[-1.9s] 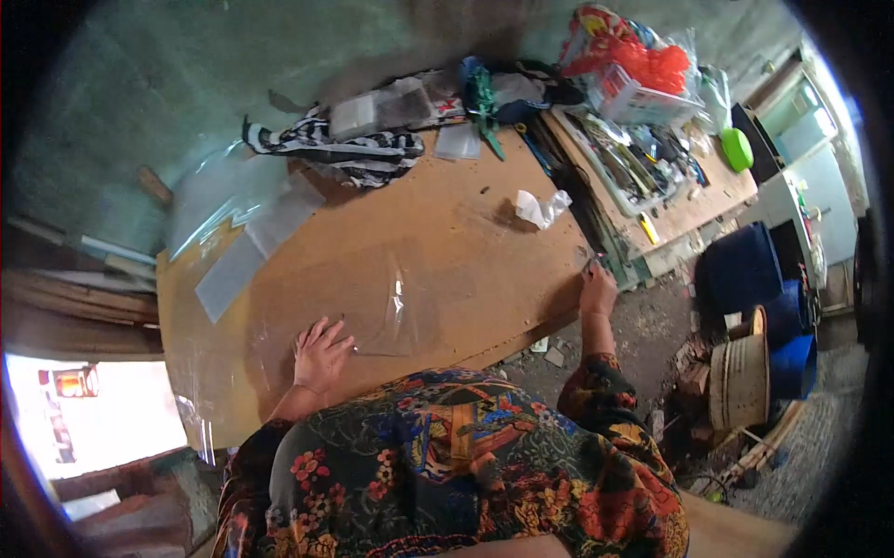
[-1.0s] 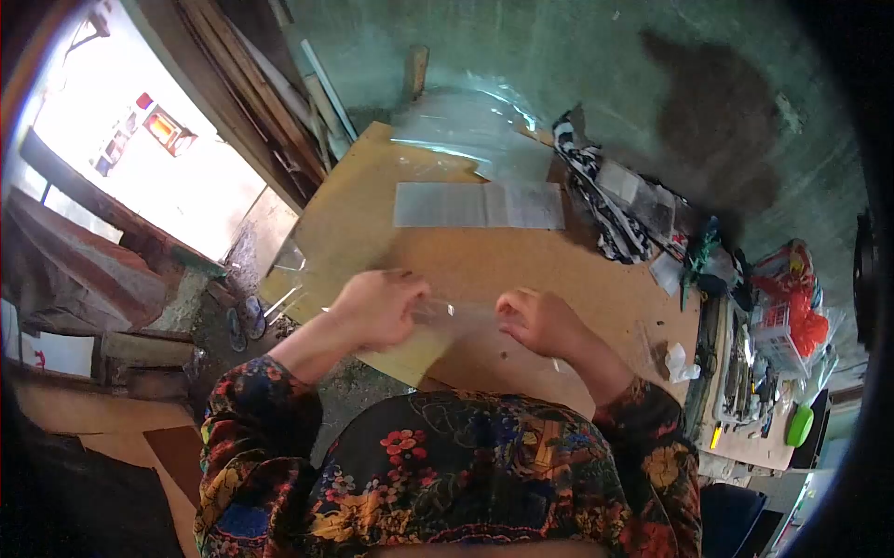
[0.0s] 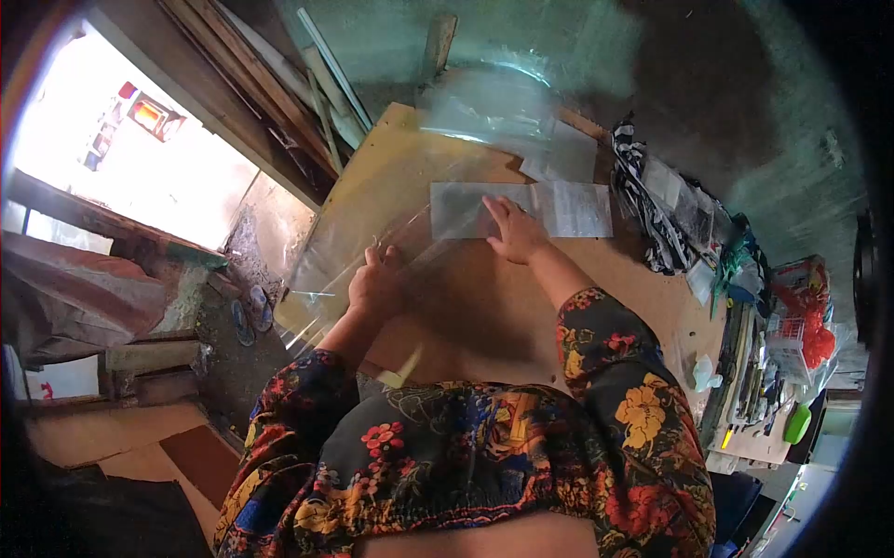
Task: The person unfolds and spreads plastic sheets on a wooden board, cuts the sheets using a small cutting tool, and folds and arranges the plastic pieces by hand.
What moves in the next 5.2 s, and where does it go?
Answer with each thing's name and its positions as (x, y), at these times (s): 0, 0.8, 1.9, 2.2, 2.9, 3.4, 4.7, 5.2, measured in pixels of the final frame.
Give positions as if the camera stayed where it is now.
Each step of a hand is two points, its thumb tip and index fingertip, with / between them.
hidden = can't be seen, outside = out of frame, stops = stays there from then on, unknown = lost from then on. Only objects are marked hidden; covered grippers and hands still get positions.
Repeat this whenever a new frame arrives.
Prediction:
stack of long translucent plastic sheets: (521, 209) (532, 301) (559, 322) (517, 208) (504, 194) stops
long clear plastic sheet: hidden hidden (701, 348) (725, 380) (690, 406) (622, 353) (655, 399) (655, 399)
small clear plastic piece: hidden hidden hidden hidden hidden hidden (676, 373) (677, 396)
left hand: (395, 282)/(392, 249) (513, 314)/(522, 319) (542, 275)/(527, 266) (467, 183)/(443, 166) (627, 370)/(635, 316) (590, 269)/(592, 250) (672, 382)/(666, 353) (682, 379)/(675, 380)
right hand: (494, 236)/(489, 198) (559, 330)/(550, 311) (714, 354)/(712, 358) (764, 394)/(759, 396) (745, 398)/(741, 404) (653, 373)/(652, 376) (679, 388)/(675, 388) (686, 404)/(681, 394)

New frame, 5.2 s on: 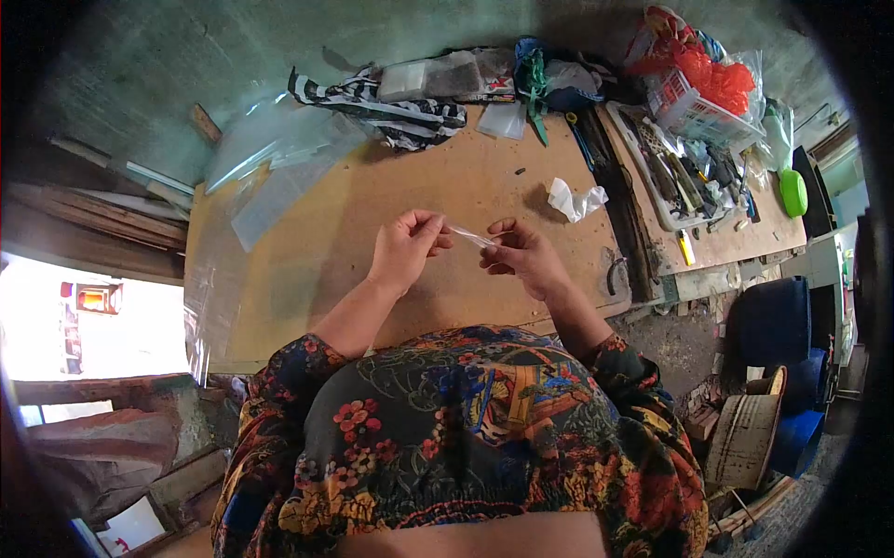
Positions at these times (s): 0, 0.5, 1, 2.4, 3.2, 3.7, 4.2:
small dark curved cutting tool: (612, 275) (612, 275) (612, 275) (612, 275) (612, 275) (617, 265) (625, 262)
small clear plastic piece: (468, 236) (443, 250) (457, 237) hidden hidden hidden hidden
left hand: (438, 216)/(443, 222) (427, 218)/(436, 230) (438, 235)/(439, 238) (432, 245)/(433, 219) stops
right hand: (496, 237)/(488, 231) (491, 237)/(486, 216) (475, 210)/(478, 203) (473, 263)/(471, 240) (474, 265)/(472, 242) (588, 270)/(602, 263) (624, 267)/(628, 268)

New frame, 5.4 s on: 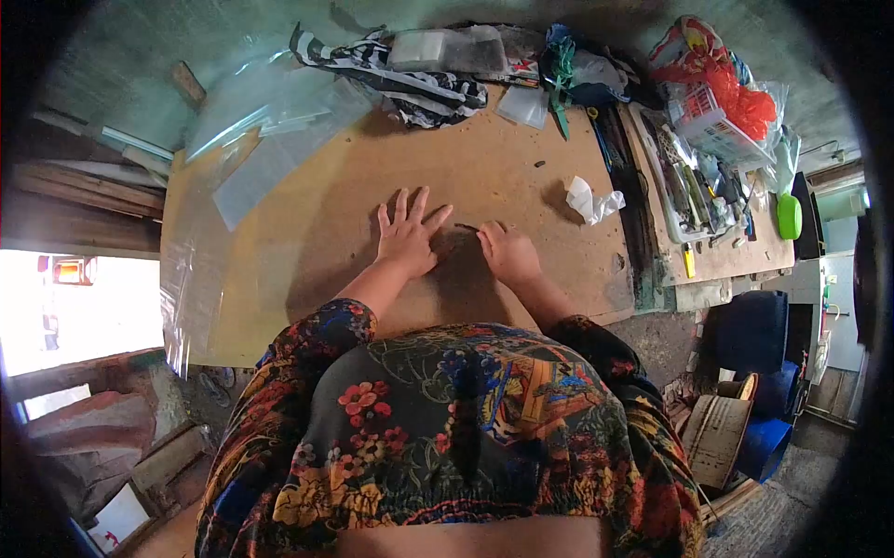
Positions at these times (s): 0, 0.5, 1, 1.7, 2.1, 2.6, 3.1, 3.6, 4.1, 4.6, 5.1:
long clear plastic sheet: (398, 251) (398, 251) (434, 236) hidden hidden (415, 260) stops
small dark curved cutting tool: (471, 229) (620, 257) (630, 259) (630, 253) (631, 254) (628, 258) (606, 267) (542, 278) stops
small clear plastic piece: hidden hidden hidden hidden (533, 105) (508, 162) (311, 232) (264, 270) (263, 257) (257, 257) (252, 254)
left hand: (434, 247)/(444, 209) (445, 241)/(441, 202) (460, 234)/(463, 204) (511, 119)/(507, 119) (514, 101)/(509, 99) (467, 150)/(474, 158) (297, 231)/(293, 234) (240, 261)/(221, 239) (263, 265)/(264, 250) (256, 264)/(267, 245) (262, 262)/(267, 235)
right hand: (483, 234)/(487, 230) (611, 268)/(617, 263) (616, 270)/(619, 261) (610, 276)/(614, 265) (612, 275)/(615, 266) (618, 275)/(619, 264) (596, 277)/(605, 267) (540, 285)/(550, 273) stops

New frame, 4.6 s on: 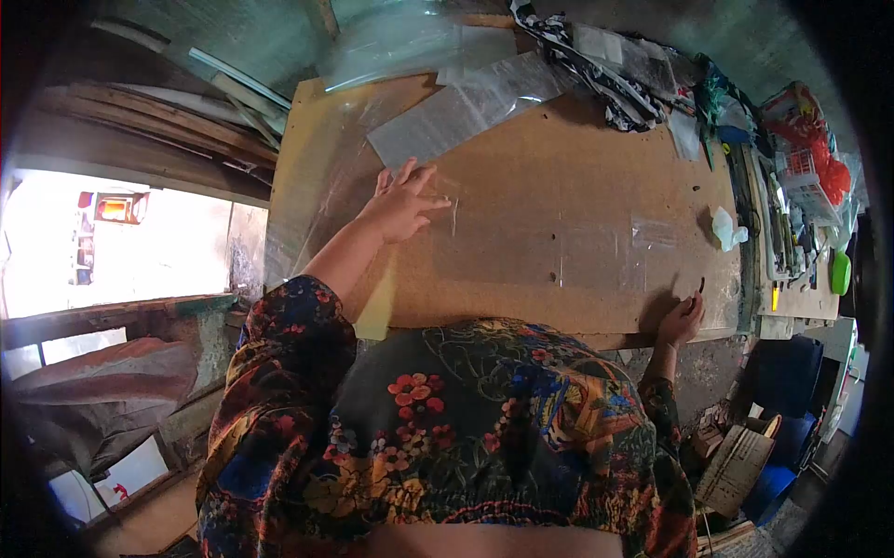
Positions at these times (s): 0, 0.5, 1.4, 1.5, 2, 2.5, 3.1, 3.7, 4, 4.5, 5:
long clear plastic sheet: (556, 254) (556, 254) (556, 254) (556, 254) (556, 254) (556, 254) (556, 254) (556, 254) (556, 254) (511, 236) (539, 239)
small dark curved cutting tool: (700, 287) (701, 288) (700, 289) (700, 286) (474, 210) (456, 210) (643, 244) (745, 308) (752, 311) (733, 299) (736, 305)
right hand: (688, 297)/(697, 291) (690, 297)/(697, 291) (689, 297)/(698, 291) (687, 297)/(696, 290) (493, 221)/(488, 210) (475, 218)/(469, 212) (639, 265)/(646, 256) (736, 321)/(743, 317) (742, 318)/(749, 315) (730, 305)/(736, 301) (717, 278)/(739, 265)

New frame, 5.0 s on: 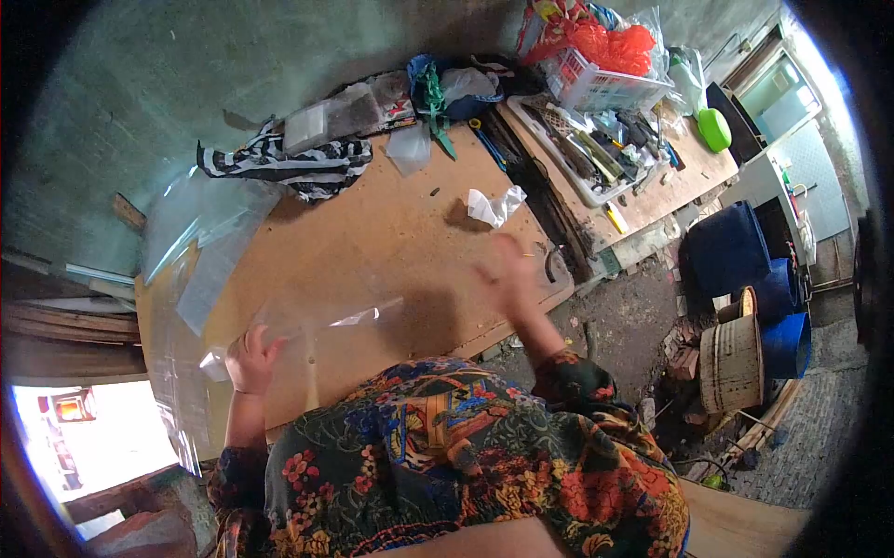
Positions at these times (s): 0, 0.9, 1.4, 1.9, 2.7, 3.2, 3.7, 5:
stack of long translucent plastic sheets: (221, 261) (221, 261) (221, 261) (236, 255) (284, 284) (312, 306) (313, 306) (241, 248)
long clear plastic sheet: (314, 328) (154, 379) (147, 366) (168, 373) (175, 365) stops
left hand: (274, 338)/(262, 329) (110, 405)/(109, 403) (162, 432)/(161, 427) (199, 420)/(197, 417) (186, 374)/(168, 360) (195, 365)/(182, 348) (191, 347)/(173, 333) (242, 270)/(201, 247)
right hand: (473, 269)/(494, 239) (157, 285)/(161, 280) (159, 288)/(157, 286) (231, 313)/(209, 298) (258, 307)/(258, 299) (307, 351)/(297, 346) (289, 347)/(288, 343) (457, 208)/(459, 203)

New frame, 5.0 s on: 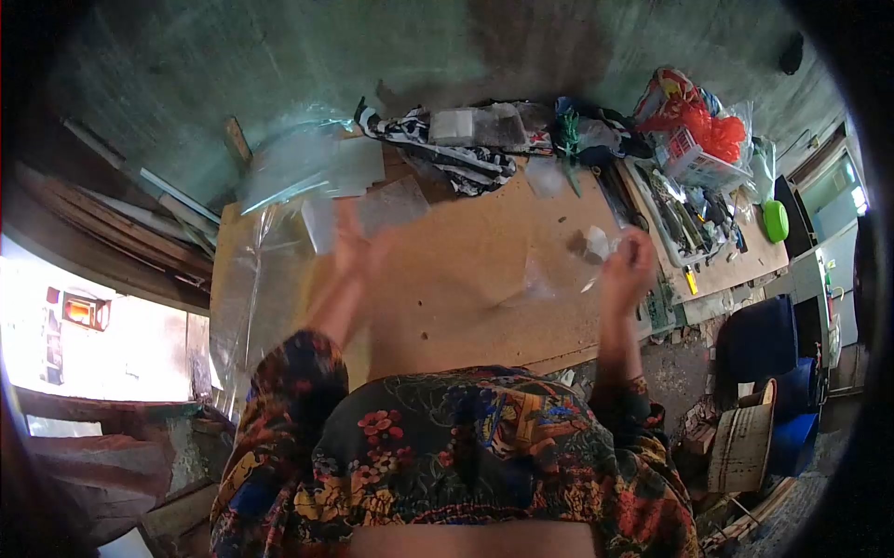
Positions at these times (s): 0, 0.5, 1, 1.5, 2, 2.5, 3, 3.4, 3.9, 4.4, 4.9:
long clear plastic sheet: (542, 279) (494, 265) (451, 271) (457, 294) stops
small clear plastic piece: hidden hidden hidden hidden hidden hidden (536, 207) (537, 264) (570, 238) (540, 291) (539, 283)
small translucent plastic rectangle: hidden hidden hidden hidden hidden hidden hidden (517, 257) (501, 238) (500, 215) (501, 218)
left hand: (395, 229)/(350, 193) (476, 297)/(477, 298) (405, 238)/(396, 228) (435, 317)/(432, 287) (416, 314)/(417, 284) (404, 324)/(405, 291) (456, 278)/(441, 251) (516, 260)/(513, 261) (490, 234)/(488, 239) (489, 213)/(485, 214) (529, 286)/(527, 279)
right hand: (622, 233)/(623, 230) (534, 225)/(525, 231) (525, 282)/(517, 291) (538, 297)/(563, 273) (505, 270)/(514, 246) (534, 198)/(533, 191) (545, 203)/(545, 193) (555, 263)/(558, 260) (594, 251)/(592, 248) (553, 285)/(550, 283) (547, 268)/(545, 269)

